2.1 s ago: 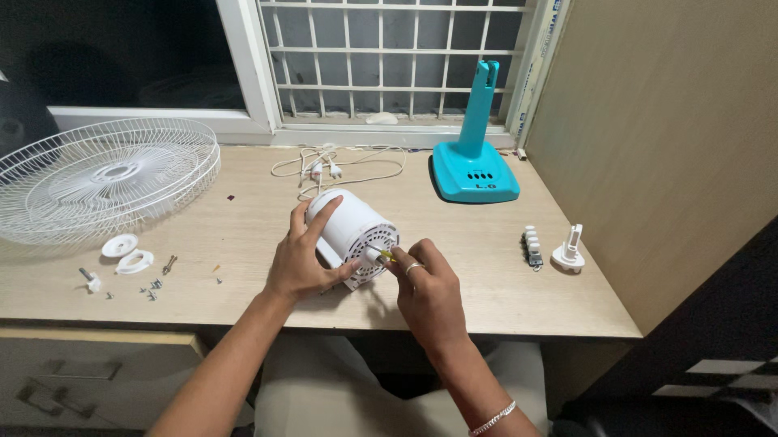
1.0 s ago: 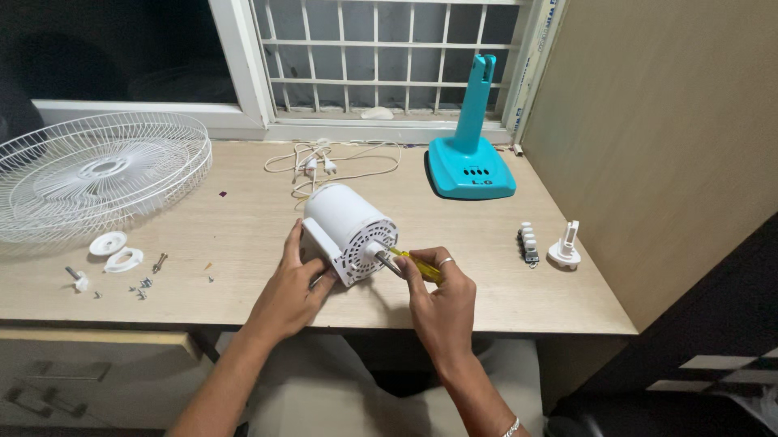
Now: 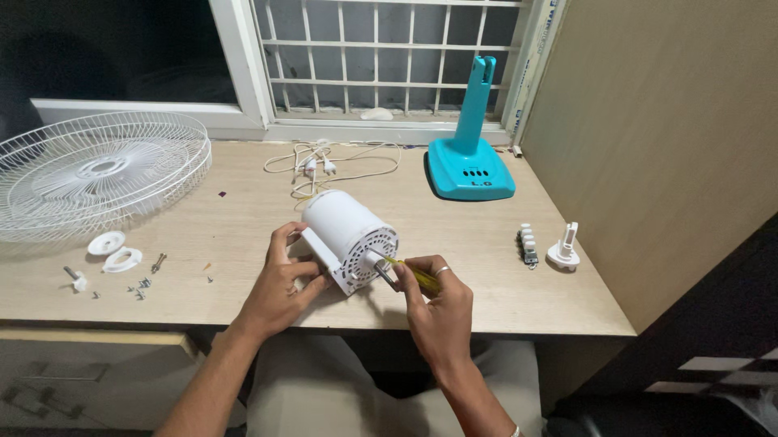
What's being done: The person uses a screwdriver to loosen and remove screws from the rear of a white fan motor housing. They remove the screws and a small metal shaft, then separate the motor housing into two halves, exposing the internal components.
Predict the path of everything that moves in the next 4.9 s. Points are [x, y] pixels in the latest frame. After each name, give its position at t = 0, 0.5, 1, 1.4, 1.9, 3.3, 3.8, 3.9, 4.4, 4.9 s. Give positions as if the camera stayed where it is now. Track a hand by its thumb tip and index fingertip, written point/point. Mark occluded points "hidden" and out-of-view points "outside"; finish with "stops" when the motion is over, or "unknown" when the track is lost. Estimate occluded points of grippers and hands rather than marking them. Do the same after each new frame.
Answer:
yellow-handled screwdriver: [412, 272] [409, 275] [406, 271] [386, 266] [397, 272] [390, 266] [382, 265] [379, 264] [385, 265] [378, 262]
left hand: [328, 282]/[323, 280] [329, 283]/[323, 279] [329, 282]/[321, 281] [330, 283]/[325, 277] [331, 284]/[322, 284] [340, 293]/[325, 285] stops
right hand: [399, 267]/[402, 265] [395, 269]/[400, 269] [392, 269]/[398, 268] [396, 279]/[395, 273] [386, 270]/[399, 272] [390, 267]/[397, 265] [381, 274]/[386, 261] [384, 275]/[386, 264] [386, 266]/[393, 271] [381, 271]/[381, 264]

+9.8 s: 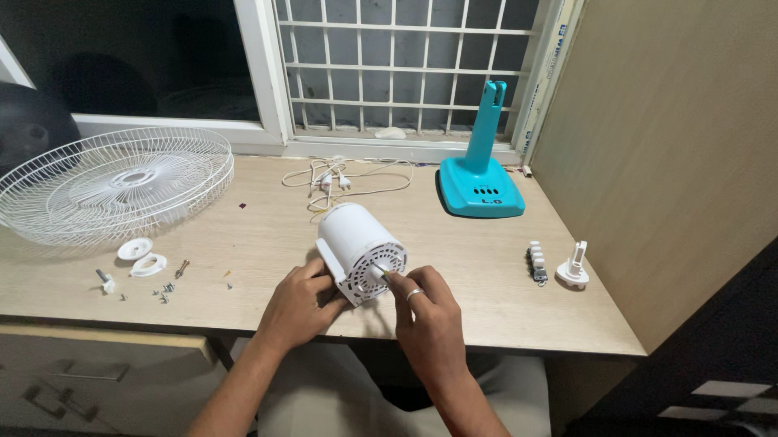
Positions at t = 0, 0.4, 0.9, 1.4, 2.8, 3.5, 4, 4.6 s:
yellow-handled screwdriver: [387, 273] [399, 280] [395, 279] [401, 277] [394, 276] [410, 274] stops
left hand: [352, 303]/[339, 288] [344, 299]/[335, 295] [339, 298]/[336, 298] stops
right hand: [394, 289]/[390, 275] [391, 285]/[408, 266] [400, 286]/[400, 272] [396, 284]/[411, 274] [409, 289]/[408, 268] [426, 289]/[435, 259] [427, 291]/[429, 269] [420, 295]/[425, 262]

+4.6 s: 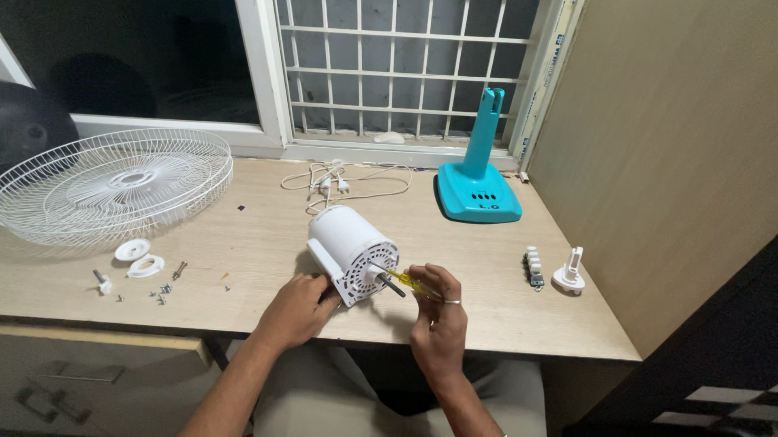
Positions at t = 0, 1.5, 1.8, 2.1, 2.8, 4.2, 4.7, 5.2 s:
yellow-handled screwdriver: [406, 280] [403, 282] [416, 272] [387, 276] [377, 267] [379, 263] [382, 259] [372, 262]
right hand: [420, 298]/[425, 266] [410, 293]/[406, 274] [410, 274]/[406, 269] [376, 275]/[378, 266] [372, 269]/[378, 260] [370, 265]/[380, 261] [372, 267]/[374, 271] [361, 275]/[373, 260]

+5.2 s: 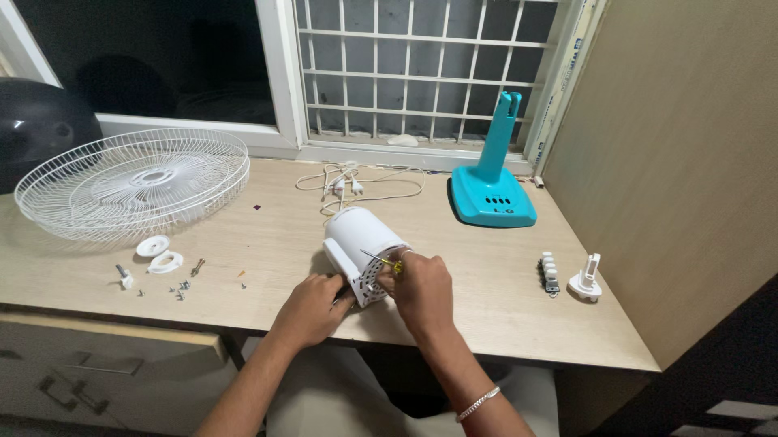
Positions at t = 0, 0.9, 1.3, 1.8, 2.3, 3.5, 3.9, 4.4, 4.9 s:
white fan motor housing: [366, 251] [366, 251] [368, 251] [366, 252] [367, 251] [360, 234] stops
yellow-handled screwdriver: [389, 262] [412, 254] [400, 258] [403, 257] [394, 265] [449, 292] [425, 291] [383, 299] [348, 295]
small metal screw: hidden hidden hidden hidden hidden [414, 291] [390, 293] [356, 297] hidden
left hand: [352, 298]/[344, 293] [354, 295]/[344, 293] [353, 296]/[343, 294] [353, 296]/[343, 294] [353, 297]/[343, 295] [346, 281]/[320, 271] [366, 286]/[365, 279] [347, 304]/[348, 299] [210, 296]/[202, 290]
right hand: [378, 275]/[390, 260] [401, 264]/[400, 266] [390, 266]/[396, 266] [386, 271]/[391, 270] [392, 282]/[390, 260] [421, 296]/[421, 303] [399, 296]/[400, 305] [362, 304]/[362, 308] [342, 304]/[340, 282]

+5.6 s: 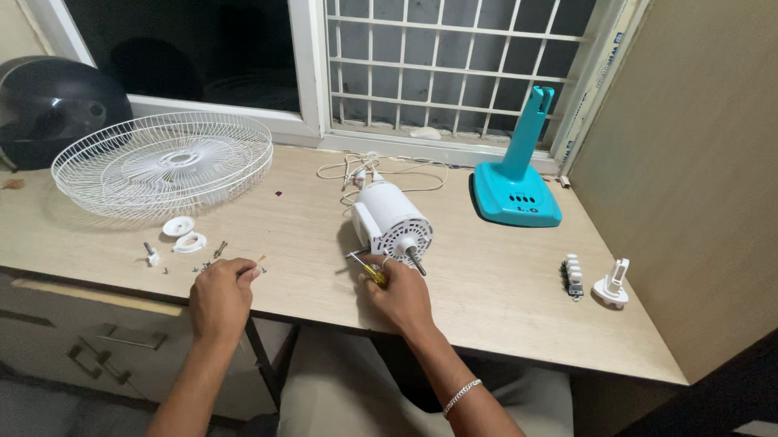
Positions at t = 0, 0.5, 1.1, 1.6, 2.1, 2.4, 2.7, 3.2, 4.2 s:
white fan motor housing: [391, 222] [391, 222] [391, 222] [391, 222] [391, 222] [391, 222] [391, 222] [391, 222] [395, 240]
yellow-handled screwdriver: [371, 272] [371, 272] [372, 275] [372, 274] [373, 274] [372, 274] [372, 275] [375, 278] [451, 259]
small metal screw: [264, 269] [264, 269] [254, 263] [246, 258] hidden hidden hidden hidden [251, 252]
left hand: [255, 271]/[251, 268] [246, 260]/[238, 258] [272, 265]/[268, 260] [243, 255]/[252, 253] [229, 243]/[230, 240] [236, 246]/[237, 243] [246, 249]/[244, 247] [280, 247]/[281, 240] [377, 276]/[376, 223]
right hand: [365, 280]/[366, 259] [365, 279]/[366, 262] [365, 282]/[364, 261] [365, 285]/[365, 265] [366, 283]/[366, 266] [364, 283]/[365, 266] [363, 281]/[364, 264] [366, 286]/[370, 282] [435, 259]/[438, 269]

